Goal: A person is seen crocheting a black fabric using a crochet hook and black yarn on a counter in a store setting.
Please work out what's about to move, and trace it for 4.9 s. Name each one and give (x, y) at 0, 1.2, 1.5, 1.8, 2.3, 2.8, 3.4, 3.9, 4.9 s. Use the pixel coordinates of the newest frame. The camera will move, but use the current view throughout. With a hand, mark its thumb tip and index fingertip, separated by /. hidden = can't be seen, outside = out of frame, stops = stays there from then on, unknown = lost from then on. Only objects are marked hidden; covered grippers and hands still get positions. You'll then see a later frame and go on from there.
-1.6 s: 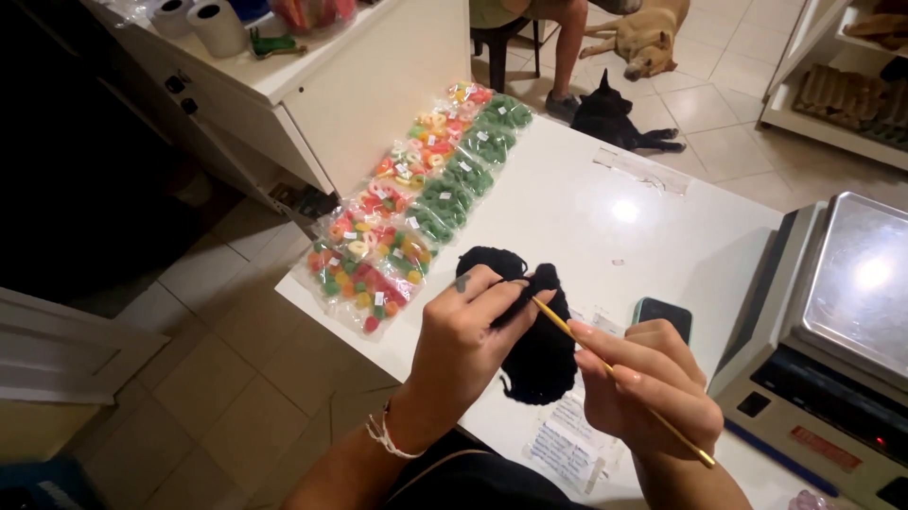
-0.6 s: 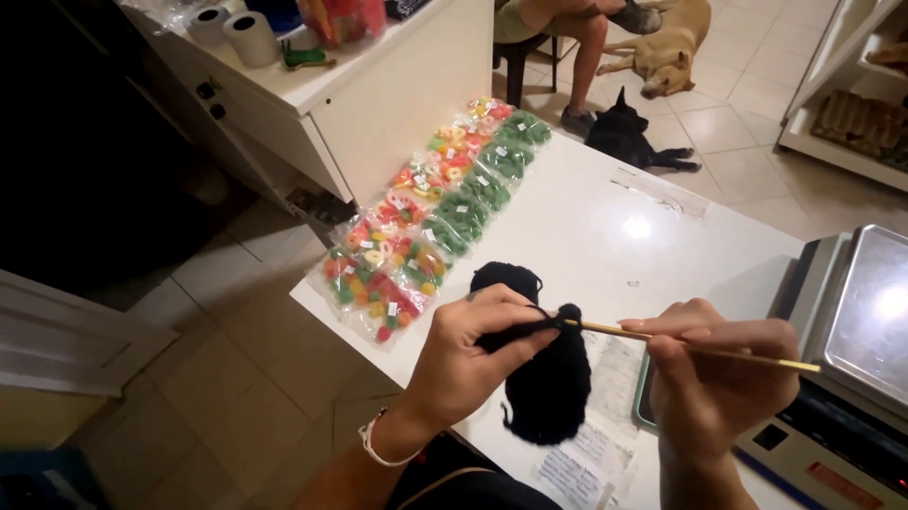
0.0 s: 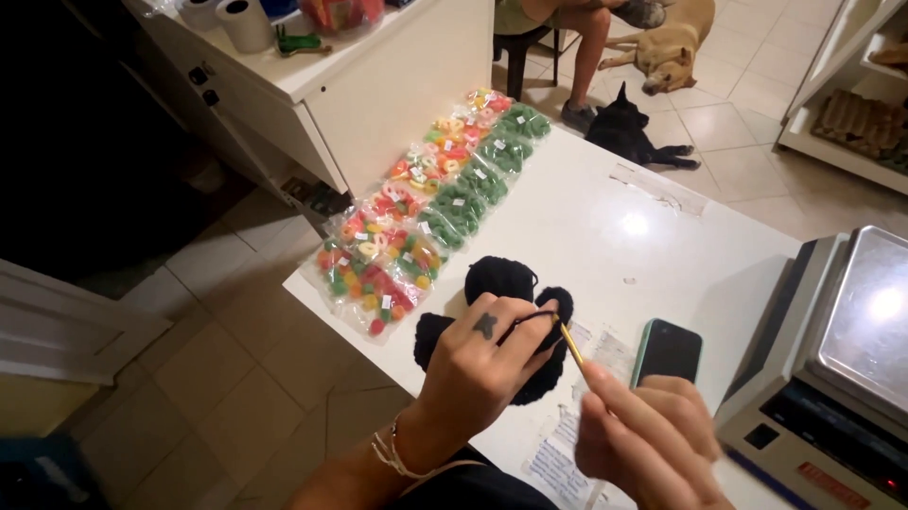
gold crochet hook: (589, 377) (657, 352) (659, 348) (667, 350) (720, 420) (678, 391) (678, 393) (718, 361) (725, 405)
black crocheted fabric: (539, 366) (566, 423) (556, 450) (552, 452) (550, 382) (561, 395) (564, 379) (574, 419) (568, 399)
left hand: (561, 322)/(547, 318) (574, 382)/(571, 365) (562, 436)/(563, 416) (559, 437)/(546, 419) (572, 362)/(573, 337) (589, 362)/(570, 347) (585, 345)/(574, 330) (584, 359)/(578, 339) (584, 361)/(579, 333)
right hand: (581, 397)/(601, 411) (644, 361)/(673, 351) (658, 346)/(680, 320) (660, 354)/(685, 339) (688, 393)/(758, 418) (674, 412)/(742, 424) (685, 404)/(734, 418) (713, 342)/(741, 353) (703, 389)/(750, 399)

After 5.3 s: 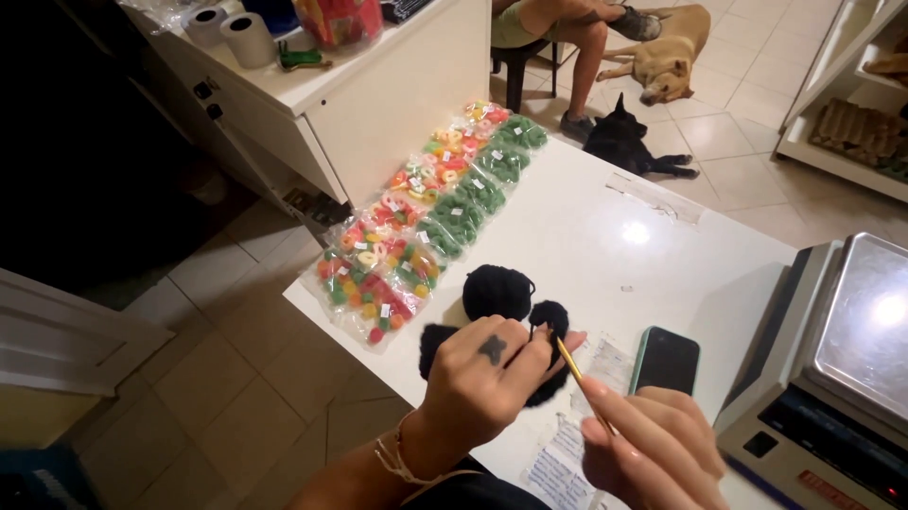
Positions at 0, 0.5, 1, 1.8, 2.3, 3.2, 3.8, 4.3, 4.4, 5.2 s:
gold crochet hook: (594, 399) (663, 369) (684, 359) (613, 313) (560, 261) (599, 302) (595, 287) (651, 326) (653, 343) (653, 319)
black crocheted fabric: (546, 368) (567, 424) (550, 462) (535, 396) (537, 347) (553, 374) (542, 371) (551, 369) (549, 363) (585, 401)
left hand: (583, 337)/(539, 345) (580, 381)/(584, 335) (568, 468)/(571, 450) (543, 331)/(536, 352) (502, 288)/(476, 331) (565, 354)/(525, 340) (508, 327)/(515, 337) (520, 329)/(540, 321) (521, 330)/(539, 314) (546, 359)/(554, 350)
right hand: (586, 418)/(616, 427) (648, 373)/(686, 370) (682, 359)/(701, 333) (591, 308)/(582, 316) (561, 306)/(572, 293) (563, 313)/(557, 313) (581, 280)/(579, 286) (616, 315)/(652, 313) (605, 328)/(639, 334) (642, 306)/(649, 317)

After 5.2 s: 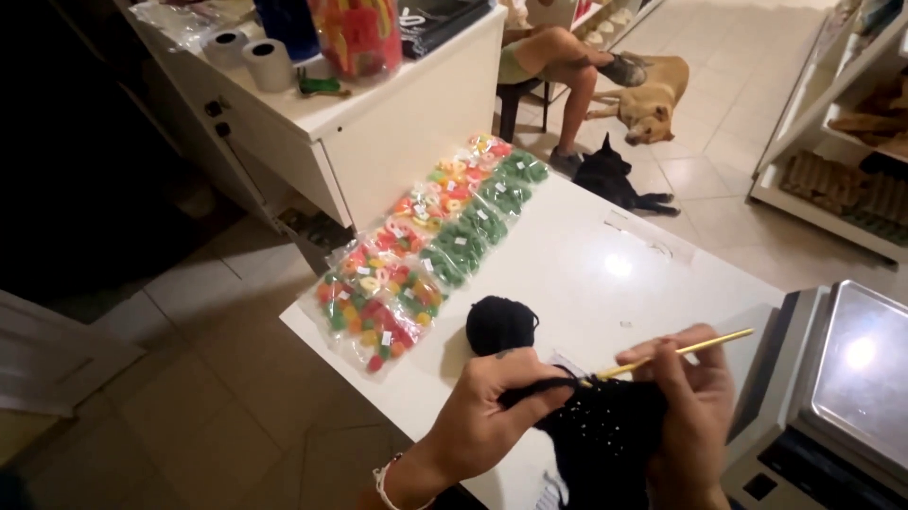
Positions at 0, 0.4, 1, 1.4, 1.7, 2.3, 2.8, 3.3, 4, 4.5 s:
gold crochet hook: (667, 356) (650, 448) (718, 386) (729, 381) (684, 377) (652, 436) (734, 379) (698, 375) (674, 354) (787, 335)
black crocheted fabric: (603, 436) (569, 410) (624, 487) (632, 488) (623, 464) (588, 424) (612, 440) (637, 434) (614, 386) (671, 376)
left hand: (567, 393)/(573, 384) (565, 365)/(554, 360) (604, 467)/(618, 446) (595, 457)/(609, 449) (601, 422)/(600, 413) (587, 386)/(571, 382) (594, 411)/(596, 407) (634, 375)/(645, 348) (605, 362)/(612, 336) (669, 355)/(679, 338)
right hand: (655, 342)/(663, 353) (601, 421)/(623, 398) (719, 390)/(713, 376) (737, 377)/(716, 371) (672, 363)/(690, 382) (588, 402)/(613, 402) (711, 368)/(726, 367) (687, 372)/(715, 377) (643, 349)/(680, 356) (790, 331)/(789, 333)

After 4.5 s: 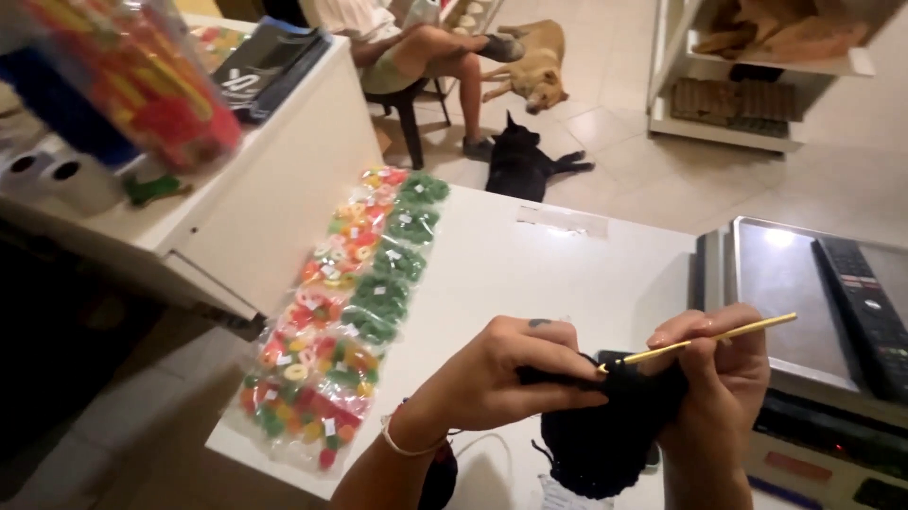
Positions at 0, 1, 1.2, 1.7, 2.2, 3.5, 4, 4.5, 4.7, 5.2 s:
gold crochet hook: (697, 341) (654, 353) (647, 368) (457, 344) outside (354, 329) (393, 335) (433, 342) (451, 345) (513, 413)
black crocheted fabric: (603, 422) (607, 455) (584, 468) (452, 484) outside (383, 441) (348, 448) (366, 442) (427, 446) (476, 472)
left hand: (594, 403)/(599, 381) (589, 433)/(585, 409) (576, 419)/(567, 406) (378, 394)/(394, 413) (143, 494)/(188, 495) (326, 374)/(342, 363) (245, 402)/(266, 378) (313, 405)/(334, 390) (398, 401)/(394, 421) (426, 423)/(441, 428)
right hand: (697, 341)/(698, 336) (655, 344)/(658, 360) (625, 367)/(644, 372) (453, 434)/(446, 402) (501, 327)/(515, 342) unknown

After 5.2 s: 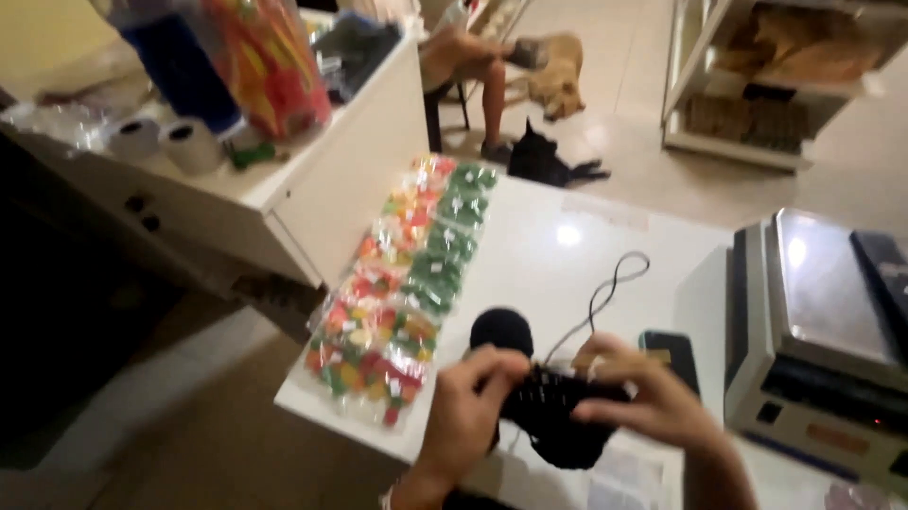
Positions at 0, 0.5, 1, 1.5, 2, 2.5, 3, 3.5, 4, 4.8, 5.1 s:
gold crochet hook: (603, 361) (592, 359) (620, 367) (627, 434) (661, 390) (636, 441) (641, 401) (635, 373) (667, 454) (636, 388) (604, 458)
black crocheted fabric: (565, 415) (560, 428) (558, 434) (550, 429) (568, 440) (560, 429) (578, 473) (573, 479) (559, 427) (570, 454) (546, 417)
left hand: (521, 369)/(530, 376) (550, 387)/(548, 373) (523, 378)/(536, 381) (527, 389)/(526, 379) (537, 397)/(540, 406) (534, 386)/(534, 372) (551, 433)/(554, 432) (536, 433)/(550, 435) (548, 403)/(539, 395) (542, 406)/(543, 398) (529, 380)/(523, 369)
right hand: (574, 418)/(578, 406) (570, 361)/(553, 358) (589, 369)/(605, 357) (574, 408)/(594, 409) (621, 385)/(641, 384) (590, 417)/(605, 421) (613, 403)/(637, 398) (635, 370)/(629, 364) (608, 428)/(627, 427) (622, 383)/(636, 391) (567, 435)/(583, 432)

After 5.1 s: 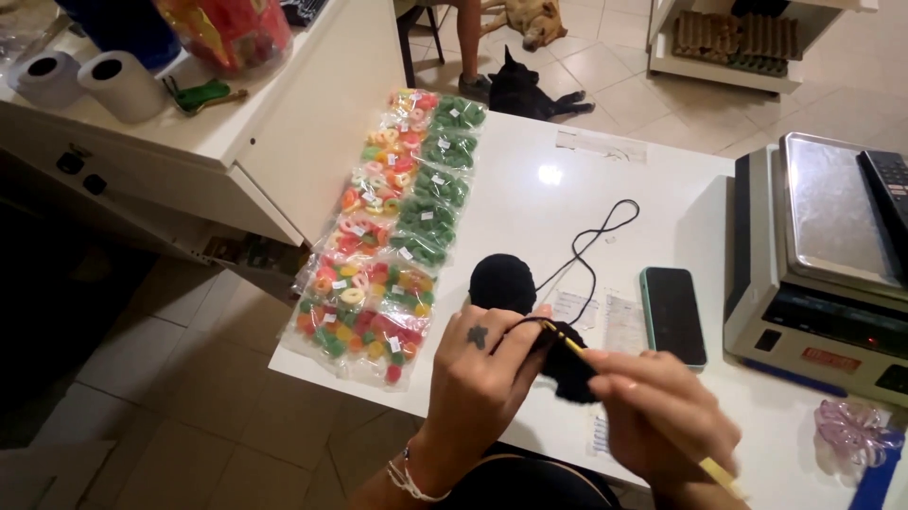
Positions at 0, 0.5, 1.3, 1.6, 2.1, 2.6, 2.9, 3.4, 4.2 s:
gold crochet hook: (638, 407) (659, 337) (633, 303) (680, 324) (602, 368) (669, 309) (656, 342) (651, 333) (649, 298)
black crocheted fabric: (572, 368) (588, 413) (588, 406) (587, 366) (541, 335) (569, 362) (562, 351) (567, 371) (593, 387)
left hand: (551, 331)/(543, 319) (568, 383)/(558, 391) (568, 375)/(566, 376) (564, 342)/(561, 324) (551, 328)/(554, 323) (535, 317)/(543, 326) (548, 311)/(538, 303) (556, 339)/(555, 332) (570, 332)/(575, 336)
right hand: (596, 385)/(615, 383) (633, 341)/(652, 336) (630, 295)/(638, 314) (643, 316)/(664, 315) (563, 347)/(579, 344) (646, 302)/(664, 305) (615, 332)/(636, 325) (619, 336)/(641, 331) (653, 286)/(653, 302)

